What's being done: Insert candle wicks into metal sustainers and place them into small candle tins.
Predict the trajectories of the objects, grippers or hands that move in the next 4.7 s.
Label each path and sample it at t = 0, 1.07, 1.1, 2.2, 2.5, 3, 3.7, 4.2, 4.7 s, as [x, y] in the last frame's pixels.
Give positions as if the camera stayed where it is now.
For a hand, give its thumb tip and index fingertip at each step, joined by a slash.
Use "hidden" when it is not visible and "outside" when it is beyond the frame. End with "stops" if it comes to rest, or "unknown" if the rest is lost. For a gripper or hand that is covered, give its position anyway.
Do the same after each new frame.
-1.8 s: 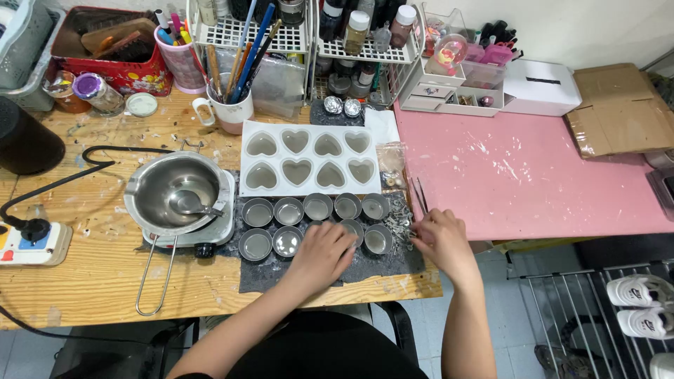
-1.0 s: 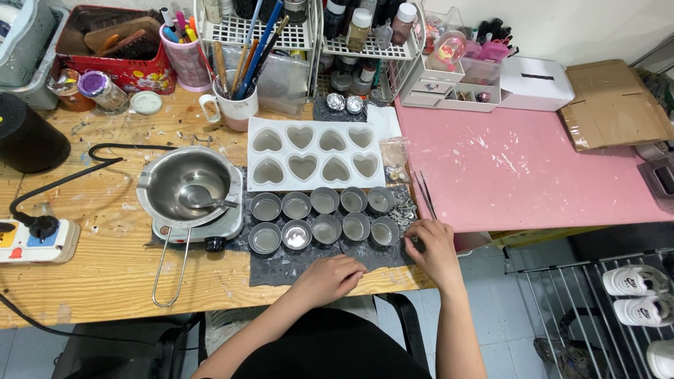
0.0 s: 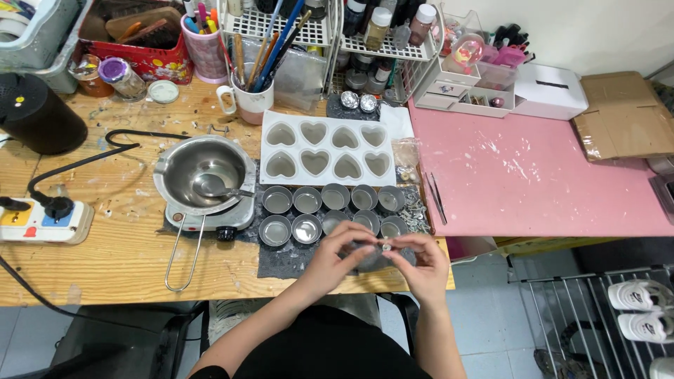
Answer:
short candle wick with metal sustainer: [386, 246] [333, 278] [332, 278] [312, 255] [306, 229] hidden hidden hidden hidden
left hand: [370, 253]/[374, 241] [332, 282]/[330, 274] [331, 282]/[328, 275] [311, 262]/[311, 248] [294, 247]/[288, 230] [303, 243]/[295, 230] [306, 244]/[298, 226] [309, 251]/[304, 228] [309, 250]/[305, 227]
right hand: [388, 256]/[401, 239] [340, 283]/[343, 273] [339, 284]/[342, 273] [321, 258]/[319, 250] [319, 234]/[316, 224] [310, 231]/[308, 225] [310, 231]/[304, 221] [362, 222]/[360, 213] [425, 236]/[425, 229]

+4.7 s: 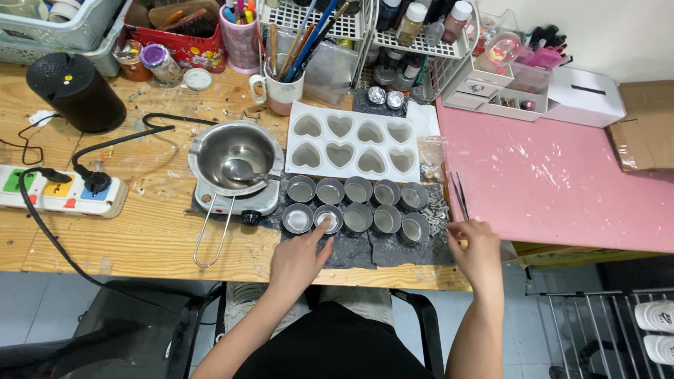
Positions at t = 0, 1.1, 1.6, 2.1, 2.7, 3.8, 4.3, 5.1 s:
short candle wick with metal sustainer: hidden [453, 218] [374, 247] [349, 261] [352, 262] [393, 225] [386, 221] hidden
left hand: [331, 241]/[328, 218] [333, 241]/[328, 218] [353, 255]/[349, 233] [344, 266]/[347, 255] [344, 267]/[345, 256] [384, 244]/[378, 213] [386, 237]/[379, 208] [389, 237]/[379, 207]
right hand: [448, 235]/[449, 228] [452, 223]/[454, 218] [377, 250]/[379, 246] [356, 267]/[356, 260] [360, 268]/[359, 259] [402, 229]/[404, 223] [392, 222]/[393, 215] [392, 224]/[392, 216]

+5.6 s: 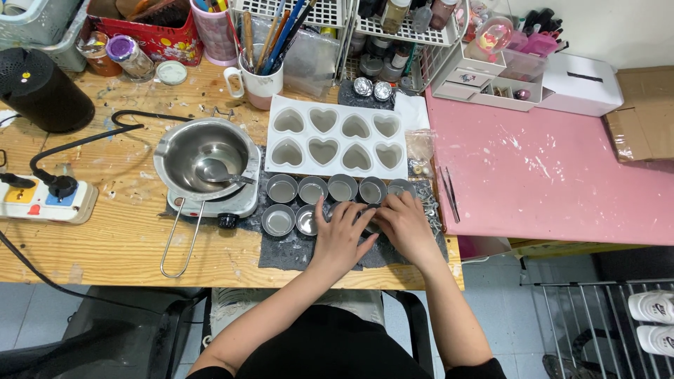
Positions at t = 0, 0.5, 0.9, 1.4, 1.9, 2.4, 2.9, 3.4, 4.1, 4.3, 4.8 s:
short candle wick with metal sustainer: hidden hidden hidden hidden [433, 229] [367, 252] [334, 258] [309, 253] [272, 222] stops
left hand: [375, 238]/[371, 210] [372, 239]/[368, 219] [372, 238]/[369, 223] [371, 238]/[368, 221] [377, 239]/[373, 222] [360, 262]/[363, 248] [326, 267]/[331, 252] [301, 262]/[303, 249] [272, 241]/[263, 219] stops
right hand: [377, 226]/[377, 216] [381, 222]/[381, 208] [444, 219]/[447, 209] [429, 237]/[435, 234] [435, 235]/[438, 231] [372, 256]/[373, 253] [342, 263]/[340, 258] [316, 257]/[317, 249] [274, 228]/[273, 219] stops

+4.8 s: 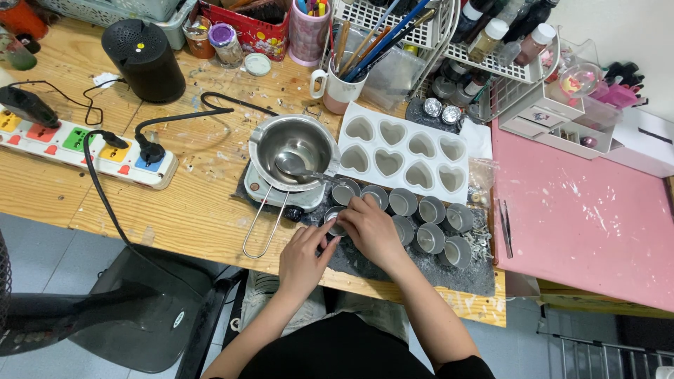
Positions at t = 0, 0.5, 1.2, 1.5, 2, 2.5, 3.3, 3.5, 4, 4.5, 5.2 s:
short candle wick with metal sustainer: hidden hidden hidden hidden [484, 263] [452, 272] [434, 275] [436, 279] [459, 286] [479, 264] [458, 249]
left hand: [337, 241]/[333, 220] [337, 242]/[334, 221] [341, 242]/[340, 220] [340, 242]/[339, 218] [342, 245]/[337, 218] [349, 254]/[347, 234] [425, 279]/[428, 271] [432, 282]/[432, 273] [454, 290]/[454, 282] [455, 274]/[458, 244] [453, 266]/[456, 240]
right hand: [342, 226]/[342, 218] [356, 219]/[356, 210] [495, 258]/[501, 252] [477, 268]/[486, 263] [484, 265]/[487, 265] [462, 279]/[461, 281] [434, 282]/[438, 271] [440, 283]/[444, 275] [468, 295]/[473, 286] [486, 271]/[490, 262] [463, 254]/[466, 248]

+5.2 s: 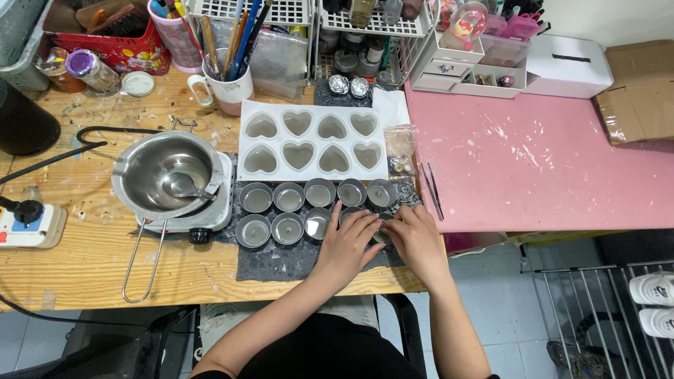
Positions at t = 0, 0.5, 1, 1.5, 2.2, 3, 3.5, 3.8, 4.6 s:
short candle wick with metal sustainer: hidden hidden hidden hidden [424, 221] [383, 245] [345, 260] [331, 261] [323, 262]
left hand: [381, 246]/[377, 220] [382, 247]/[377, 224] [381, 248]/[376, 225] [382, 251]/[381, 229] [383, 252]/[382, 231] [378, 257]/[379, 241] [335, 267]/[338, 256] [324, 266]/[326, 256] [317, 268]/[316, 256]
right hand: [386, 232]/[387, 225] [384, 232]/[386, 226] [386, 233]/[388, 226] [423, 228]/[424, 219] [424, 226]/[427, 220] [390, 252]/[393, 246] [351, 267]/[353, 261] [337, 268]/[339, 261] [330, 266]/[330, 259]

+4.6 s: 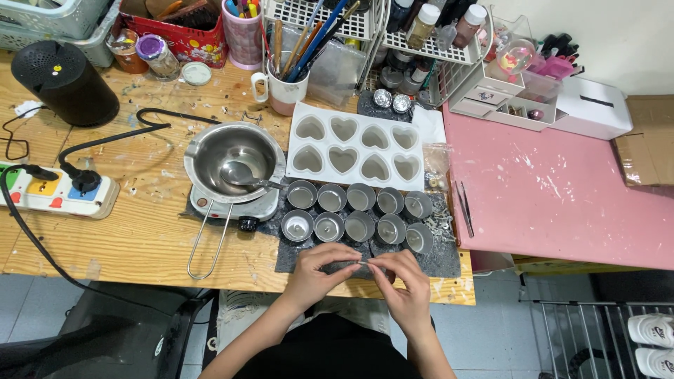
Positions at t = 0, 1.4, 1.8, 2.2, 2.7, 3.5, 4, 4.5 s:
short candle wick with metal sustainer: [363, 263] [371, 269] [373, 267] [378, 261] [377, 197] hidden hidden hidden
left hand: [356, 268]/[357, 256] [362, 273]/[367, 263] [364, 272]/[367, 261] [367, 270]/[369, 251] [361, 217]/[354, 182] [361, 219]/[352, 185] stops
right hand: [371, 268]/[372, 261] [380, 272]/[380, 264] [379, 273]/[383, 263] [385, 266]/[387, 256] [382, 204]/[382, 196] [365, 200]/[364, 194] stops

